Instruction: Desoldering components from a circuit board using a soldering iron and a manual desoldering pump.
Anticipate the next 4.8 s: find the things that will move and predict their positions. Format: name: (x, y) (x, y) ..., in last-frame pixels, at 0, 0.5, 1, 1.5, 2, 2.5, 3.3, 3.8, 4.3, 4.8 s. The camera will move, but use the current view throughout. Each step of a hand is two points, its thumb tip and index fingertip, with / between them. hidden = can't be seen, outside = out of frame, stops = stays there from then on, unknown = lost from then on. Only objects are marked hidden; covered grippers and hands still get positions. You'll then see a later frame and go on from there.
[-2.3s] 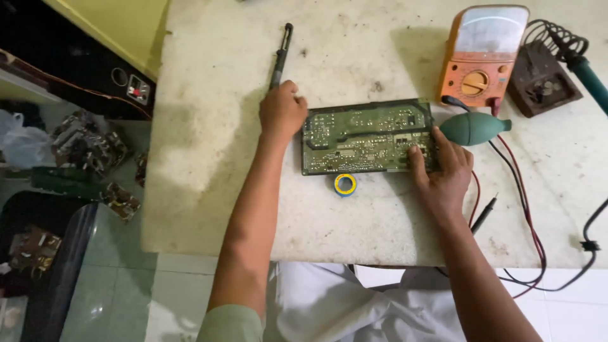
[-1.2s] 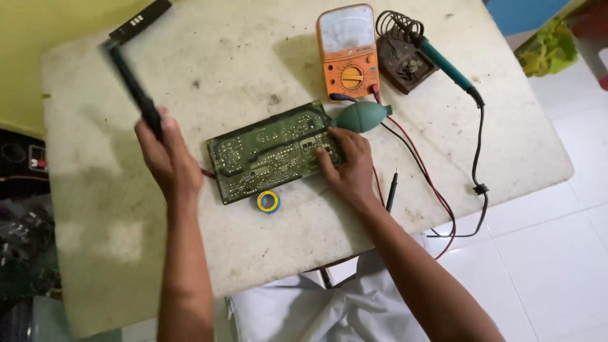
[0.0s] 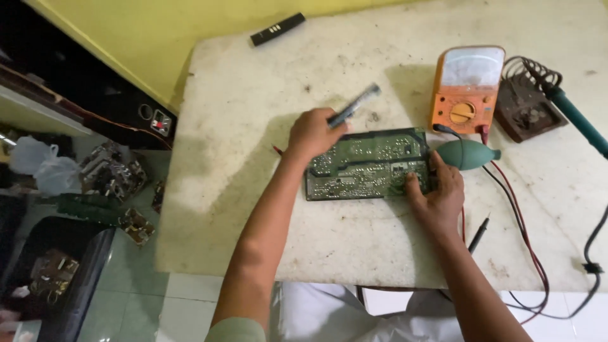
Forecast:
black desoldering pump: (340, 116) (340, 114) (351, 117) (356, 121) (290, 215) (307, 296) (312, 318) (304, 236) stops
teal soldering iron: (568, 109) (568, 109) (568, 109) (568, 109) (568, 109) (568, 109) (568, 109) (575, 118) (542, 194) (426, 221)
yellow and blue solder spool: (346, 161) (347, 128) (355, 134) (362, 136) stops
left hand: (348, 133)/(340, 130) (342, 129)/(340, 125) (351, 132)/(343, 136) (359, 138)/(349, 141) (297, 229)/(302, 205) (255, 332)/(315, 319) (283, 310)/(298, 332) (298, 232)/(290, 223) (292, 222)/(286, 214) (294, 221)/(287, 212)
right hand: (411, 178)/(433, 155) (412, 181)/(439, 153) (409, 180)/(433, 153) (406, 180)/(423, 153) (411, 177)/(423, 157) (362, 322)/(349, 304) outside (587, 111)/(581, 124) (566, 211)/(567, 196) (407, 212)/(417, 204)

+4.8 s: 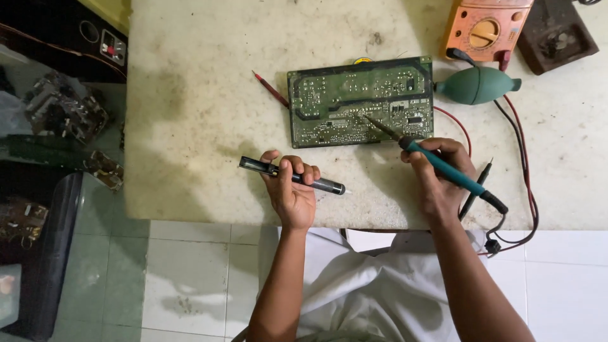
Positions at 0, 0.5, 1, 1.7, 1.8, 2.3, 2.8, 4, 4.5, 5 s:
black desoldering pump: (294, 177) (279, 154) (337, 77) (308, 222) (296, 250) (242, 118) (246, 120) stops
teal soldering iron: (434, 162) (431, 155) (435, 154) (460, 155) (466, 152) (494, 135) (493, 128) stops
left hand: (283, 163)/(274, 153) (283, 142)/(259, 131) (356, 69)/(345, 57) (252, 254)/(320, 237) (243, 280)/(305, 264) (195, 114)/(231, 108) (200, 112)/(234, 105) (208, 109)/(237, 105) stops
right hand: (411, 153)/(423, 144) (407, 146)/(415, 137) (413, 146)/(417, 142) (445, 149)/(449, 143) (452, 146)/(458, 141) (483, 123)/(487, 111) (485, 126)/(493, 109) stops

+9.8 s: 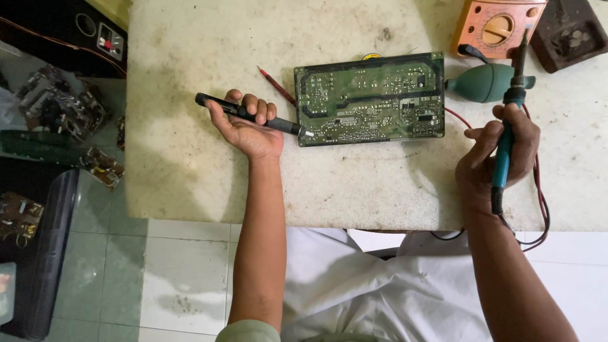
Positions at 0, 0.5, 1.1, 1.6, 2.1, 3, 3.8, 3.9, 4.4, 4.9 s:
black desoldering pump: (252, 115) (251, 114) (251, 112) (287, 86) (376, 60) (295, 97) (300, 129) (298, 130) (332, 91) (345, 89)
teal soldering iron: (508, 125) (459, 175) (445, 162) (442, 161) (451, 163) (456, 166) (447, 167) stops
left hand: (209, 104)/(241, 100) (209, 103)/(239, 99) (208, 100)/(234, 95) (303, 71)/(273, 51) (399, 56)/(392, 33) (236, 98)/(305, 113) (307, 118)/(293, 107) (304, 118)/(294, 106) (356, 80)/(349, 68) (371, 80)/(367, 75)
right hand: (501, 125)/(508, 109) (449, 161)/(446, 150) (430, 150)/(428, 141) (425, 149)/(424, 141) (433, 151)/(430, 143) (442, 150)/(439, 142) (428, 155)/(427, 145) (428, 154)/(426, 145) (431, 153)/(428, 145) (432, 152)/(430, 149)

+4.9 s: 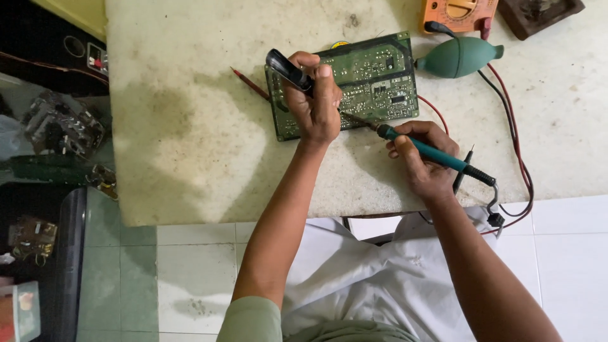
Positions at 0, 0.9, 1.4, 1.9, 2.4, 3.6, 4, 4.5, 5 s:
black desoldering pump: (302, 83) (313, 82) (287, 97) (287, 126) (298, 106) (318, 81) (310, 90) (301, 121) (311, 89)
teal soldering iron: (417, 147) (418, 148) (428, 150) (423, 148) (423, 147) (424, 147) (431, 148) (428, 146) (429, 144)
left hand: (324, 71)/(322, 67) (335, 72)/(331, 65) (308, 87)/(314, 94) (241, 151)/(308, 141) (290, 81)/(304, 66) (344, 73)/(322, 62) (339, 79)/(315, 72) (292, 103)/(301, 99) (339, 81)/(302, 69)
right hand: (399, 136)/(399, 133) (398, 138)/(397, 132) (409, 136)/(406, 130) (405, 134)/(401, 128) (406, 133)/(403, 126) (405, 133)/(402, 128) (416, 133)/(411, 129) (410, 132)/(406, 125) (412, 127)/(407, 125)

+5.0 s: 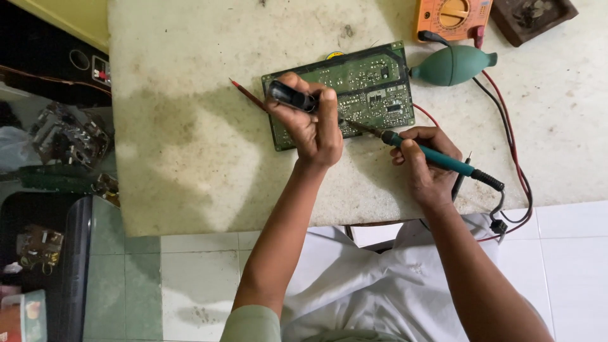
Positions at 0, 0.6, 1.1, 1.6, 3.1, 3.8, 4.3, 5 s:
black desoldering pump: (304, 102) (300, 106) (300, 141) (301, 93) (304, 100) (313, 130) (277, 23) (288, 29)
teal soldering iron: (424, 153) (433, 155) (428, 154) (428, 153) (431, 152) (457, 148) (500, 154) (493, 154)
red multimeter probe: (248, 95) (248, 95) (248, 95) (248, 95) (248, 95) (248, 95) (248, 95) (248, 134)
left hand: (332, 93)/(295, 83) (321, 97)/(292, 85) (289, 135)/(328, 155) (326, 82)/(300, 70) (334, 92)/(306, 80) (321, 133)/(322, 116) (289, 35)/(307, 14) (247, 147)/(242, 131)
right hand: (406, 137)/(402, 134) (418, 141)/(411, 137) (410, 140)/(407, 132) (409, 140)/(406, 135) (415, 136)/(412, 132) (452, 141)/(448, 133) (494, 141)/(486, 136) (487, 140)/(481, 133)

